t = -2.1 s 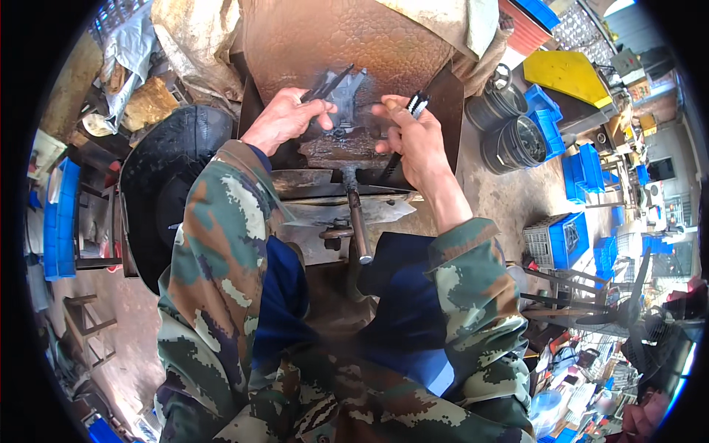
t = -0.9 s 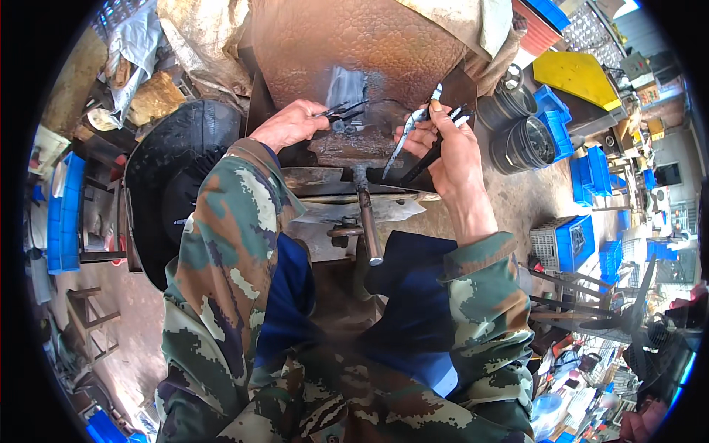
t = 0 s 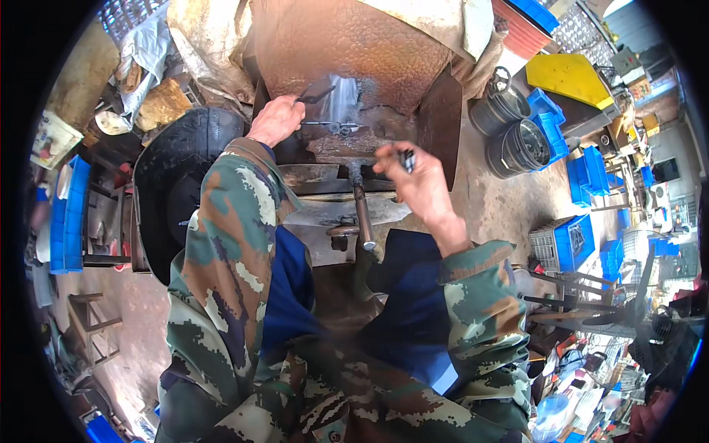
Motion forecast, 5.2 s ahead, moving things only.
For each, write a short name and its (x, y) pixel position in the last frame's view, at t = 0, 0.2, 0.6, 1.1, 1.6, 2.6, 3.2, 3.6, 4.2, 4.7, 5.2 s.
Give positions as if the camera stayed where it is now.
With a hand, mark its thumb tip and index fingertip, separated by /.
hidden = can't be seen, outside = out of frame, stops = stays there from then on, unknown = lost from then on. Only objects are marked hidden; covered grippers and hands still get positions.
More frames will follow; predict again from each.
rusty hinged grinding jig with lever handle: (353, 161) (353, 161) (350, 152) (346, 116) (351, 97) (355, 94) (350, 94) (353, 98) (344, 93) (334, 94) (331, 95)
bunch of dark metal blade blanks: (311, 96) (290, 93) (300, 80) (299, 61) (303, 69) (315, 101) (301, 73) (308, 71) (359, 56) (359, 59) (363, 60)
bunch of blades with shiny ground tips: (407, 162) (371, 208) (380, 192) (387, 83) (378, 58) (378, 59) (376, 57) (379, 48) (406, 48) (403, 45) (396, 47)
steel shear blade: (336, 125) (327, 123) (334, 113) (331, 78) (319, 77) (294, 76) stops
left hand: (303, 106)/(299, 112) (289, 104)/(285, 117) (294, 91)/(292, 94) (295, 72)/(309, 77) (302, 80)/(317, 89) (320, 120)/(321, 129) (301, 84)/(302, 87) (311, 83)/(308, 89) (352, 75)/(353, 81) (351, 78)/(352, 84) (352, 82)/(353, 89)
right hand: (384, 162)/(381, 156) (368, 212)/(351, 193) (360, 199)/(354, 179) (356, 72)/(364, 72) (353, 50)/(360, 51) (353, 47)/(360, 53) (351, 47)/(355, 49) (349, 46)/(361, 53) (379, 48)/(377, 50) (374, 43)/(374, 44) (367, 42)/(366, 47)

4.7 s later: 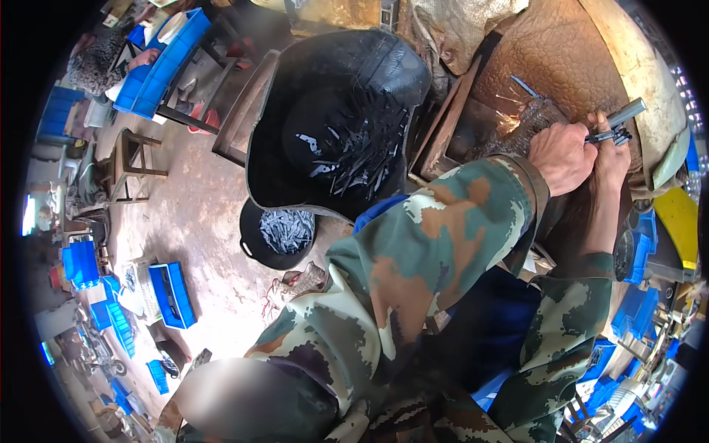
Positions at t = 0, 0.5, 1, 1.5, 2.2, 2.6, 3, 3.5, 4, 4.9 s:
rusty hinged grinding jig with lever handle: (536, 124) (535, 124) (540, 122) (557, 162) (555, 159) (553, 152) (551, 149) (538, 197) (523, 202) (523, 202)
bunch of dark metal blade blanks: (600, 136) (600, 138) (600, 138) (575, 123) (575, 121) (574, 116) (570, 98) (563, 114) (521, 143) (567, 135)
bunch of blades with shiny ground tips: (620, 138) (617, 138) (618, 137) (591, 147) (592, 144) (598, 134) (600, 144) (541, 233) (537, 228) (596, 211)
steel shear blade: (526, 87) (526, 87) (526, 87) (526, 87) (526, 87) (526, 87) (526, 87) (526, 87) (526, 87) (568, 175)
left hand: (586, 147)/(578, 148) (582, 149)/(573, 151) (583, 150)/(575, 147) (569, 134)/(561, 134) (566, 132)/(559, 137) (569, 130)/(557, 128) (569, 116)/(561, 108) (560, 128)/(550, 125) (511, 149)/(508, 144) (565, 153)/(559, 159)
right hand: (602, 115)/(598, 114) (599, 113)/(593, 113) (598, 114)/(596, 116) (594, 108)/(590, 115) (592, 108)/(589, 115) (589, 108)/(585, 114) (589, 117)/(588, 120) (527, 241)/(540, 219) (527, 234)/(524, 224) (594, 185)/(589, 181)

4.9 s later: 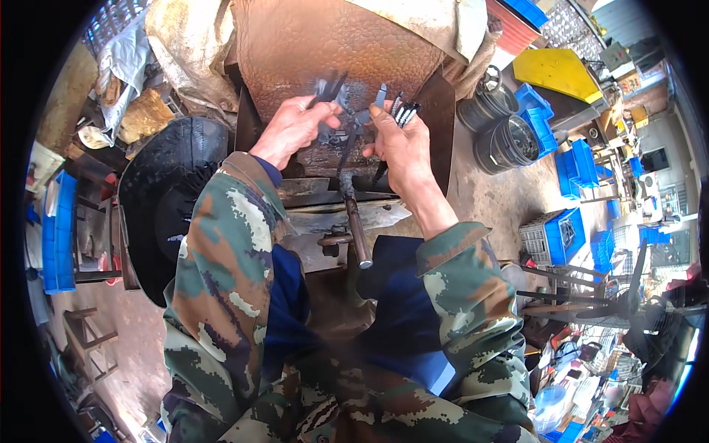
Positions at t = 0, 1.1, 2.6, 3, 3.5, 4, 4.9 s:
rusty hinged grinding jig with lever handle: (345, 169) (345, 169) (342, 124) (345, 113) (337, 108) (340, 111) (343, 109)
bunch of dark metal blade blanks: (328, 91) (323, 118) hidden hidden hidden hidden hidden
bunch of blades with shiny ground tips: (398, 124) (422, 142) (380, 89) (370, 65) (366, 105) stops
steel shear blade: hidden (329, 135) (320, 84) (306, 84) (289, 84) stops
dark steel shear blade: hidden hidden (289, 73) (319, 74) (474, 305) (479, 309) (486, 316)
left hand: (333, 106)/(338, 114) (311, 129)/(314, 130) (286, 82)/(294, 88) (314, 78)/(323, 88) (406, 361)/(446, 344) (348, 361)/(386, 366) (366, 381)/(403, 388)
right hand: (375, 107)/(371, 108) (417, 108)/(410, 115) (346, 77)/(357, 78) (345, 53)/(351, 59) (345, 50)/(353, 56) (342, 49)/(349, 56) (348, 49)/(353, 57)

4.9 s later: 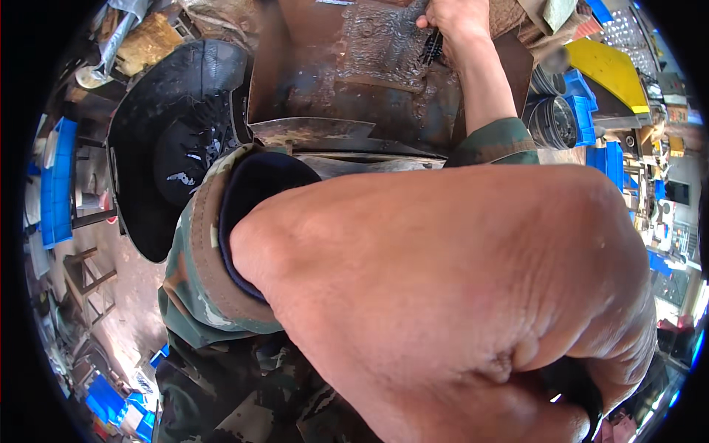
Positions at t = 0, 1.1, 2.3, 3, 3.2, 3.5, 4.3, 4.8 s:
rusty hinged grinding jig with lever handle: (397, 42) (383, 13) (395, 40) (395, 38) (399, 39) (398, 37) (398, 40) (395, 62)
bunch of blades with shiny ground tips: (432, 44) hidden (442, 2) (443, 3) (445, 2) outside (442, 2) (463, 42)
dark steel shear blade: (582, 393) (585, 277) outside outside outside outside outside outside
left hand: outside (464, 355)/(535, 332) outside unknown
right hand: outside outside outside outside outside outside outside (420, 22)/(424, 23)

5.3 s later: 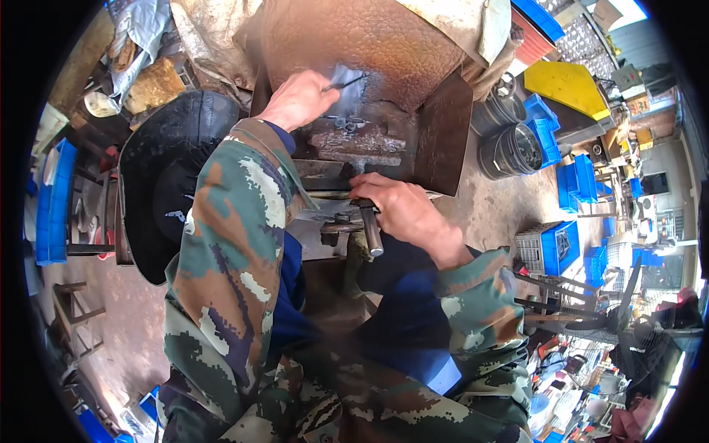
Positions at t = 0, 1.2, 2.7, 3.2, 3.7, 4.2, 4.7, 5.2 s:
rusty hinged grinding jig with lever handle: (359, 158) (363, 161) (363, 161) (363, 161) (363, 160) (359, 128) (376, 96) (366, 103)
bunch of blades with shiny ground tips: (364, 204) (430, 117) (434, 141) (418, 167) (382, 209) (406, 113) (410, 62) (404, 63)
steel shear blade: (345, 122) (395, 102) hidden hidden hidden hidden hidden hidden
dark steel shear blade: (341, 85) (376, 88) (346, 122) (345, 118) (349, 119) (353, 85) (315, 63) (315, 63)
left hand: (336, 96)/(327, 98) (378, 96)/(382, 109) (328, 114)/(325, 114) (323, 107)/(317, 109) (327, 101)/(320, 107) (331, 76)/(329, 77) (352, 74)/(351, 78) (343, 65)/(343, 67)
right hand: (380, 211)/(360, 194) (411, 93)/(408, 95) (441, 103)/(433, 106) (395, 167)/(392, 160) (384, 217)/(363, 195) (368, 109)/(379, 102) (384, 44)/(395, 50) (380, 42)/(390, 51)

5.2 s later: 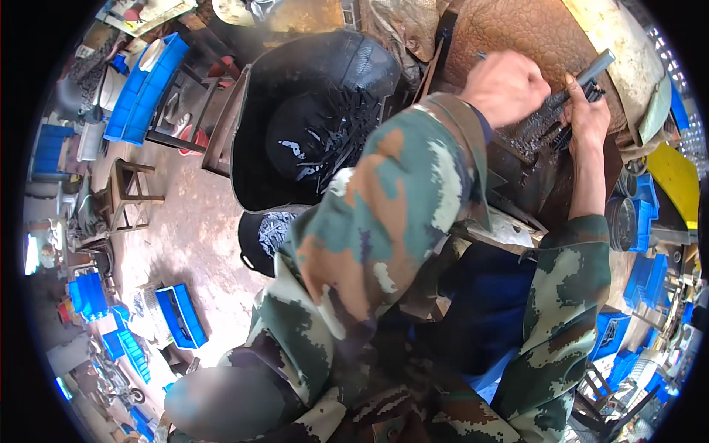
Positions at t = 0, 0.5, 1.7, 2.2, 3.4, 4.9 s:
handful of dark metal blanks: hidden hidden (313, 155) (305, 142) (307, 145) (295, 121)
left hand: (540, 86)/(535, 85) (310, 104)/(308, 107) (308, 167)/(303, 152) (303, 158)/(299, 150) (302, 142)/(301, 146) (286, 116)/(283, 112)

